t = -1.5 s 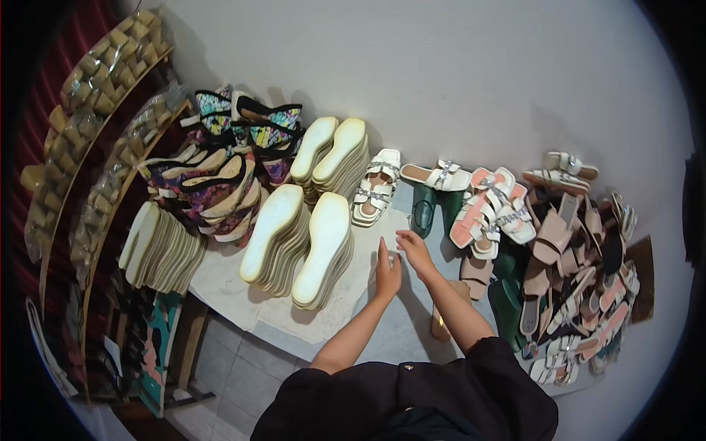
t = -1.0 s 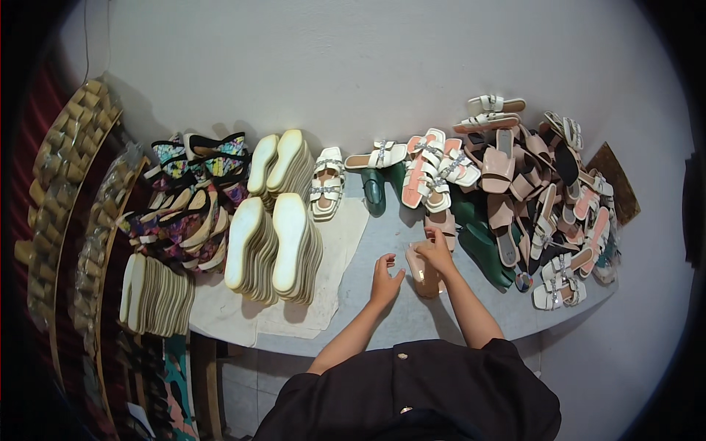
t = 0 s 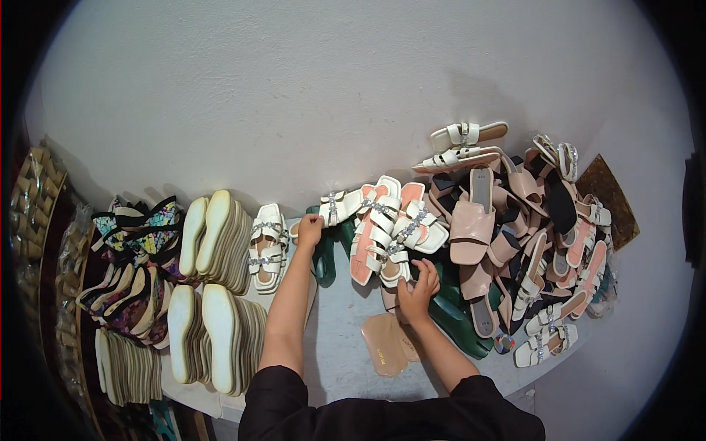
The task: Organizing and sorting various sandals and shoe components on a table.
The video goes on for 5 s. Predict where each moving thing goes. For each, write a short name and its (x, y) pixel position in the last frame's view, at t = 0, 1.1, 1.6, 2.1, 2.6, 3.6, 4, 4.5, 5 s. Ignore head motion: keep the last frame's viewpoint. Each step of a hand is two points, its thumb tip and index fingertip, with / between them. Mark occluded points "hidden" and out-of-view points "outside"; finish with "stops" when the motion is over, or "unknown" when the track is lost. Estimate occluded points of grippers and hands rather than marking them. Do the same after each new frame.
white jeweled sandal with tan insole: (329, 213) (347, 353) (341, 359) stops
nested pair of white jeweled sandals: (374, 229) (374, 229) (376, 230) (357, 276) (357, 362) (341, 389) (317, 346) (272, 250) (267, 241)
left hand: (324, 216)/(318, 218) (347, 354)/(350, 347) (341, 345)/(334, 332) (338, 332)/(327, 317) (359, 389)/(361, 343) (319, 384)/(353, 357) (314, 338)/(322, 331) (297, 340)/(303, 330) (334, 353)/(324, 337)
right hand: (402, 281)/(415, 263) (421, 275)/(429, 262) (373, 258)/(390, 254) (375, 310)/(387, 299) (375, 364)/(412, 332) (356, 365)/(367, 330) (346, 363)/(350, 343) (286, 268)/(286, 264) (287, 255)/(304, 236)

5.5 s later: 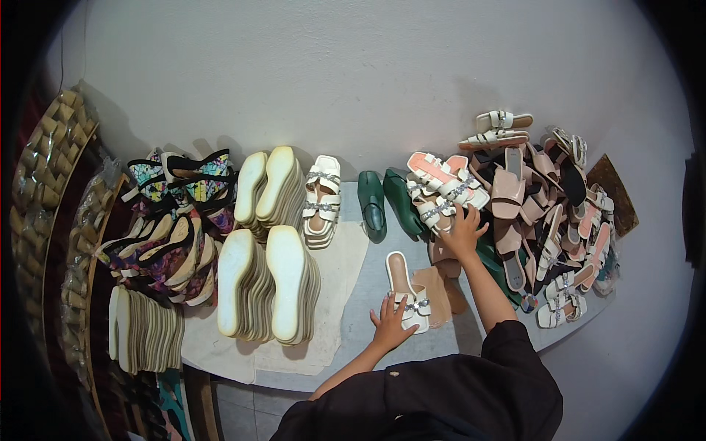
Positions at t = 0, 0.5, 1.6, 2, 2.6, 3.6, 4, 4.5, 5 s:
white jeweled sandal with tan insole: (406, 291) (406, 291) (406, 291) (406, 291) (408, 342) (402, 345) (404, 331) (390, 278) (323, 201)
white jeweled sandal with tan insole: (504, 120) (504, 120) (510, 134) (527, 99) (407, 286) (398, 312) (400, 294) (386, 234) (324, 171)
left hand: (418, 328)/(406, 299) (409, 329)/(400, 312) (407, 331)/(397, 313) (407, 326)/(399, 308) (388, 351)/(385, 331) (401, 345)/(369, 336) (401, 329)/(372, 321) (360, 293)/(353, 282) (385, 312)/(374, 295)
right hand: (445, 233)/(457, 209) (508, 151)/(516, 125) (494, 135)/(496, 126) (530, 113)/(533, 101) (423, 264)/(426, 258) (406, 302)/(409, 281) (424, 281)/(435, 264) (390, 285)/(392, 271) (330, 203)/(337, 193)

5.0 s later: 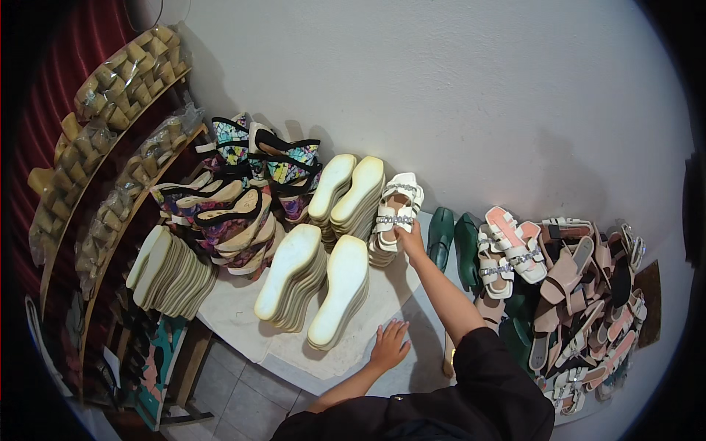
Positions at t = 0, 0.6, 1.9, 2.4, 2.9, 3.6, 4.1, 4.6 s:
pair of white sandals with pink insoles: (515, 244) (515, 244) (501, 249) (434, 324) (484, 348) (432, 369) (425, 333) (413, 250)
left hand: (409, 344)/(406, 325) (408, 344)/(401, 325) (404, 338)/(402, 321) (421, 361)/(420, 333) (408, 380)/(437, 357) (400, 358)/(424, 350) (417, 347)/(410, 318) (385, 314)/(394, 306)
right hand: (397, 226)/(406, 218) (384, 231)/(400, 223) (498, 275)/(512, 265) (466, 343)/(481, 325) (537, 331)/(539, 319) (465, 339)/(479, 317) (444, 347)/(444, 331) (422, 268)/(425, 260)

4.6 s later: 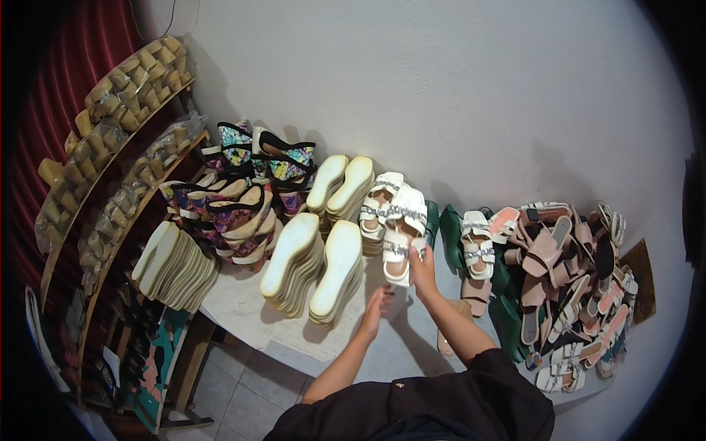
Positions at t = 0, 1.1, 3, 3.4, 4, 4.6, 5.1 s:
pair of white sandals with pink insoles: (404, 234) (389, 200) stops
nested pair of white jeweled sandals: (478, 245) (472, 241) (375, 188) stops
white jeweled sandal with pink insole: (503, 224) (503, 224) (503, 224) (503, 224) (503, 224) (491, 230) (510, 209)
green shoe last: (430, 220) (430, 220) (430, 220) (427, 222) (442, 227) (448, 227) (447, 227)
green shoe last: (452, 237) (452, 237) (448, 231) (448, 229) (459, 240) (467, 244) (467, 244)
left hand: (380, 293)/(388, 288) (400, 322)/(407, 323) (405, 295)/(401, 288) (428, 259)/(405, 245) (438, 267)/(423, 254) (444, 268)/(429, 252) (445, 269)/(432, 250)
right hand: (412, 248)/(415, 243) (466, 255)/(494, 245) (448, 255)/(457, 245) (445, 241)/(462, 230) (453, 246)/(468, 242) (479, 266)/(501, 254) (517, 259)/(522, 257)

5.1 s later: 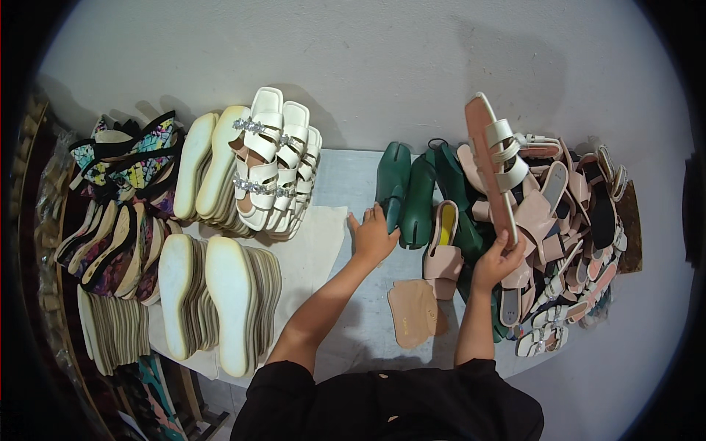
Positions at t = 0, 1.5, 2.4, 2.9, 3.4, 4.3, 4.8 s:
white jeweled sandal with pink insole: (494, 168) (369, 315) (386, 323) (385, 329) (376, 321) (356, 323) (353, 327)
white jeweled sandal: (616, 176) (616, 176) (618, 179) (644, 254) (467, 369) (404, 330) (395, 331)
left hand: (397, 231)/(376, 207) (362, 291)/(353, 262) (377, 315)/(348, 300) (356, 329)/(329, 316) (355, 313)/(326, 288) (353, 317)/(347, 294) (360, 324)/(354, 301)
right hand: (500, 233)/(506, 228) (435, 342)/(439, 331) (599, 197)/(603, 184) (659, 258)/(671, 248) (496, 356)/(493, 357) (445, 334)/(444, 332) (422, 338)/(419, 332)

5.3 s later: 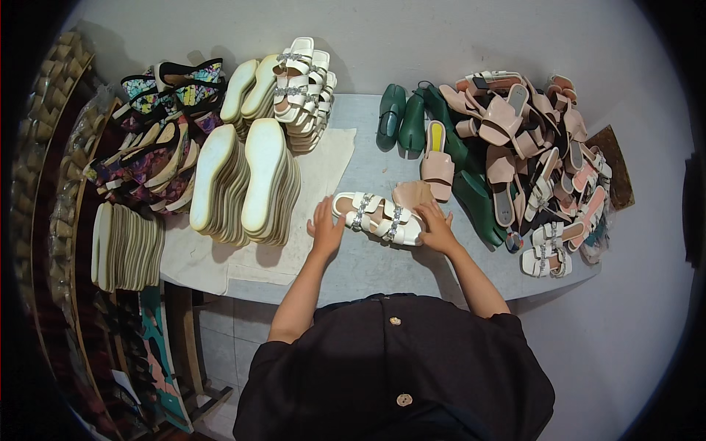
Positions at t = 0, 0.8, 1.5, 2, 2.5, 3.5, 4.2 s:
white jeweled sandal with pink insole: (362, 211) (352, 197) (301, 46) (292, 53) stops
white jeweled sandal: (397, 225) (387, 226) (294, 77) (286, 85) stops
nested pair of white jeweled sandals: (490, 79) (490, 79) (490, 79) (490, 79) (490, 79) (490, 79) (519, 69)
left hand: (345, 219)/(332, 200) (336, 186)/(325, 172) (339, 204)/(334, 194) (338, 210)/(333, 200) (347, 204)/(344, 195) (475, 203)/(467, 187) (415, 226)/(405, 217)
right hand: (418, 234)/(417, 213) (403, 227)/(404, 222) (302, 83)/(302, 86) (295, 96)/(316, 99) (340, 126)/(355, 117) (543, 139)/(544, 127) (533, 73)/(532, 66)

